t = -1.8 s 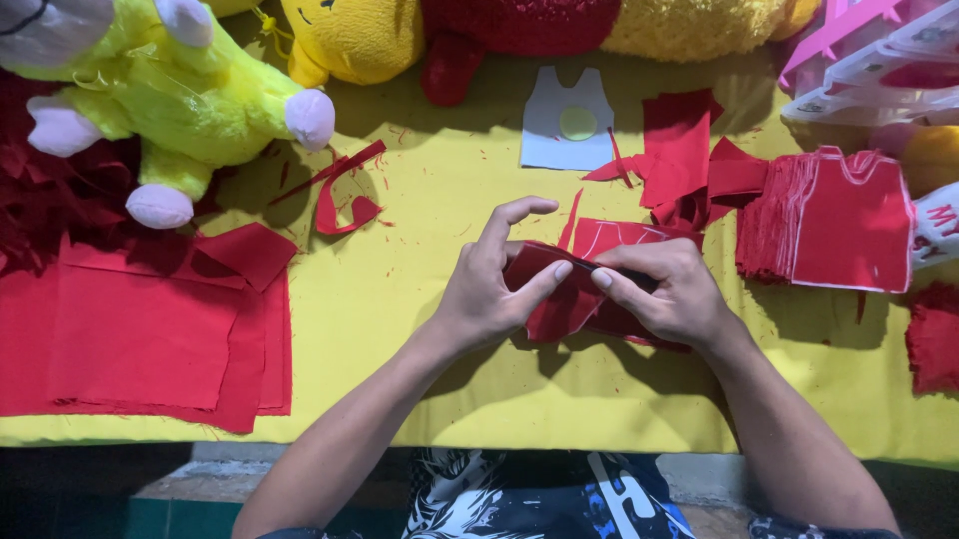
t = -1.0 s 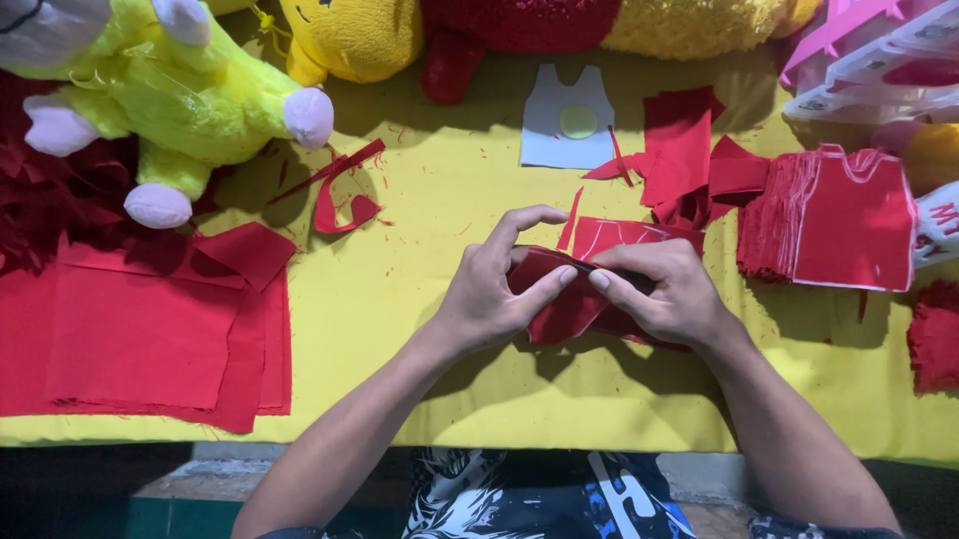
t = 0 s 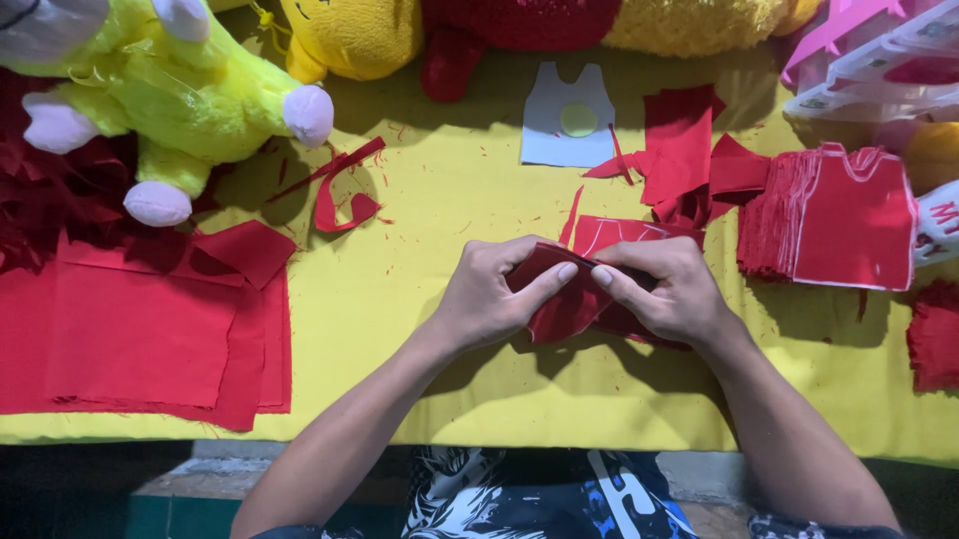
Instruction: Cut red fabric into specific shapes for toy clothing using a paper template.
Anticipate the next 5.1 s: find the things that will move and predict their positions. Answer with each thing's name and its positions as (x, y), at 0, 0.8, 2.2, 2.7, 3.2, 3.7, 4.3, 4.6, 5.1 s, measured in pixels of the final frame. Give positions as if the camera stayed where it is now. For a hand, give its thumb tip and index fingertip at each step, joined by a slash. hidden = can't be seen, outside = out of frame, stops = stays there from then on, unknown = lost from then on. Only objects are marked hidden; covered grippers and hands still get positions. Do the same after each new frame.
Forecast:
black thread snips: (620, 273) (614, 273) (609, 274) (612, 270) (609, 271) (603, 269) stops

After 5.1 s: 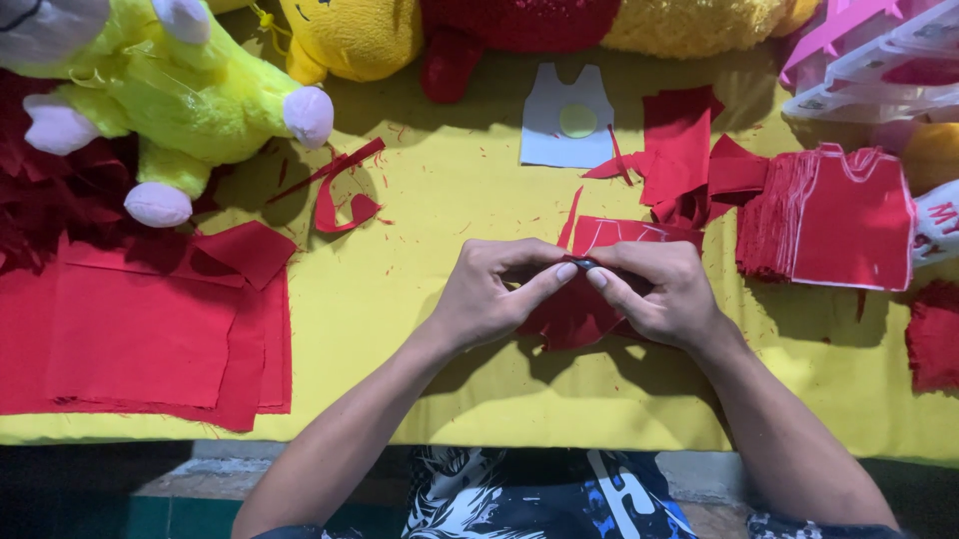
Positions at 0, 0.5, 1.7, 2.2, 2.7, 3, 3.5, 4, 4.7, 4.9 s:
red fabric vest cutout: (571, 310) (571, 313) (571, 318) (573, 309) (570, 287) (561, 279) (556, 268) (543, 218) (542, 208) (542, 206)
black thread snips: (599, 269) (598, 272) (597, 274) (634, 241) (674, 205) (672, 203) (682, 205) (696, 211) (698, 238) (669, 254)
left hand: (567, 267)/(578, 265) (569, 270)/(577, 266) (569, 275)/(577, 271) (569, 266)/(578, 262) (558, 246)/(569, 240) (546, 235)/(559, 232) (528, 218)/(542, 214) (531, 231)/(507, 170) (532, 247)/(512, 167) (534, 245)/(516, 165)
right hand: (593, 266)/(577, 260) (591, 272)/(576, 265) (588, 272)/(577, 269) (621, 230)/(603, 197) (645, 216)/(636, 167) (644, 212)/(630, 175) (650, 209)/(625, 185) (670, 207)/(646, 201) (661, 232)/(638, 233) (618, 257)/(606, 222)

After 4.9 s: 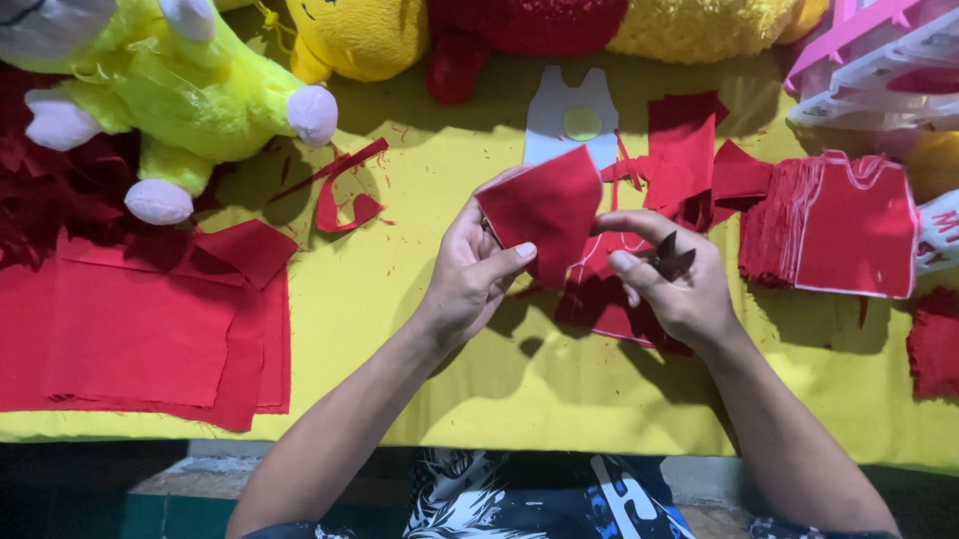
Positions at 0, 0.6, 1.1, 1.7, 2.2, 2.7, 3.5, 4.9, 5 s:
red fabric vest cutout: (545, 210) (555, 217) (566, 270) (573, 268) (642, 247) (756, 158) (894, 208) stops
red fabric square with chalk outline: (617, 296) (617, 296) (617, 296) (617, 296) (617, 296) (617, 296) (617, 296) (694, 257) (668, 275)
black thread snips: (671, 259) (669, 245) (676, 246) (674, 251) (757, 268) (839, 150) (845, 164) (745, 276) (718, 267)
left hand: (537, 248)/(520, 168) (536, 243)/(530, 193) (542, 252)/(574, 214) (562, 262)/(563, 222) (602, 271)/(600, 254) (717, 165)/(720, 104) (703, 150)/(704, 136) (599, 283)/(617, 235) (601, 281)/(620, 243)
right hand: (621, 261)/(609, 226) (604, 253)/(610, 242) (625, 245)/(613, 236) (622, 254)/(602, 238) (689, 241)/(677, 215) (792, 125)/(801, 105) (817, 112)/(844, 115) (677, 257)/(671, 249) (661, 248)/(652, 234)

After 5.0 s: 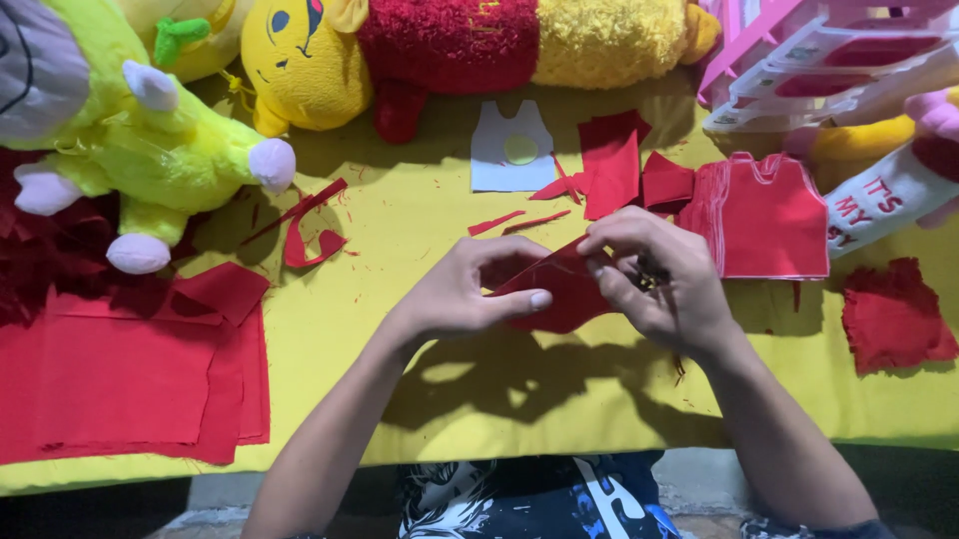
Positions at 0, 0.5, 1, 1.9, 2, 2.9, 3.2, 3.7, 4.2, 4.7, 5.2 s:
red fabric square with chalk outline: (562, 289) (539, 267) (532, 237) (500, 195) (495, 190) (518, 191) (520, 192) (517, 189) (514, 185) (506, 184) (503, 200)
black thread snips: (644, 275) (630, 243) (636, 235) (604, 230) (593, 235) (589, 249) (590, 248) (591, 242) (584, 243) (580, 246) (572, 250)
left hand: (548, 298)/(562, 262) (525, 257)/(533, 234) (546, 249)/(526, 229) (503, 209)/(489, 187) (503, 207)/(486, 184) (553, 229)/(522, 195) (548, 228)/(519, 206) (539, 225)/(512, 206) (528, 227)/(501, 196) (543, 236)/(506, 196) (535, 245)/(517, 223)
right hand: (594, 263)/(585, 252) (577, 249)/(569, 232) (578, 231)/(579, 215) (620, 242)/(585, 210) (610, 244)/(578, 217) (591, 243)/(600, 271) (591, 241)/(605, 270) (596, 240)/(603, 272) (596, 240)/(588, 258) (590, 242)/(579, 264) (582, 251)/(560, 252)

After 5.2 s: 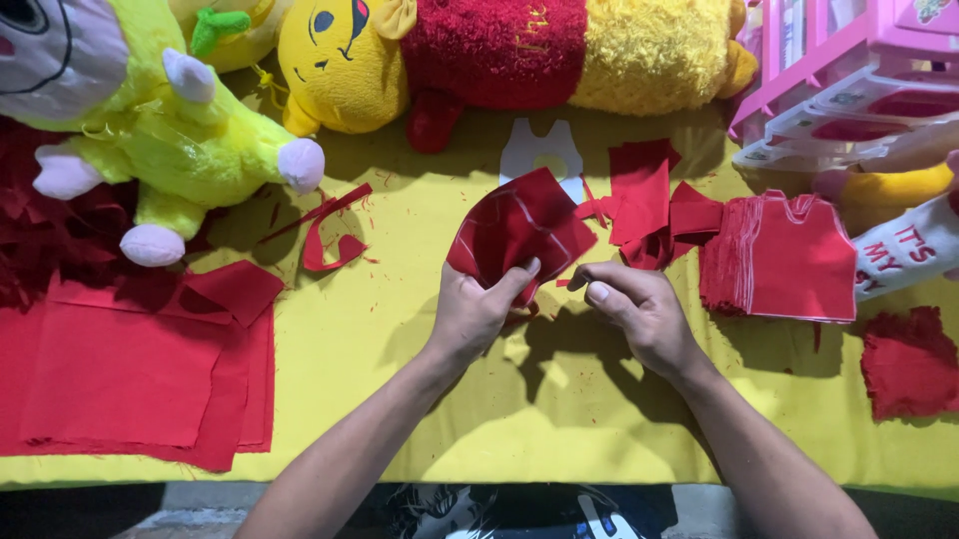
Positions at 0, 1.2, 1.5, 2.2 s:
left hand: (546, 273)/(529, 250) (556, 273)/(531, 270) (563, 273)/(535, 266) (562, 272)/(539, 265)
right hand: (592, 282)/(569, 281) (587, 286)/(578, 307) (590, 284)/(582, 311) (588, 281)/(573, 295)

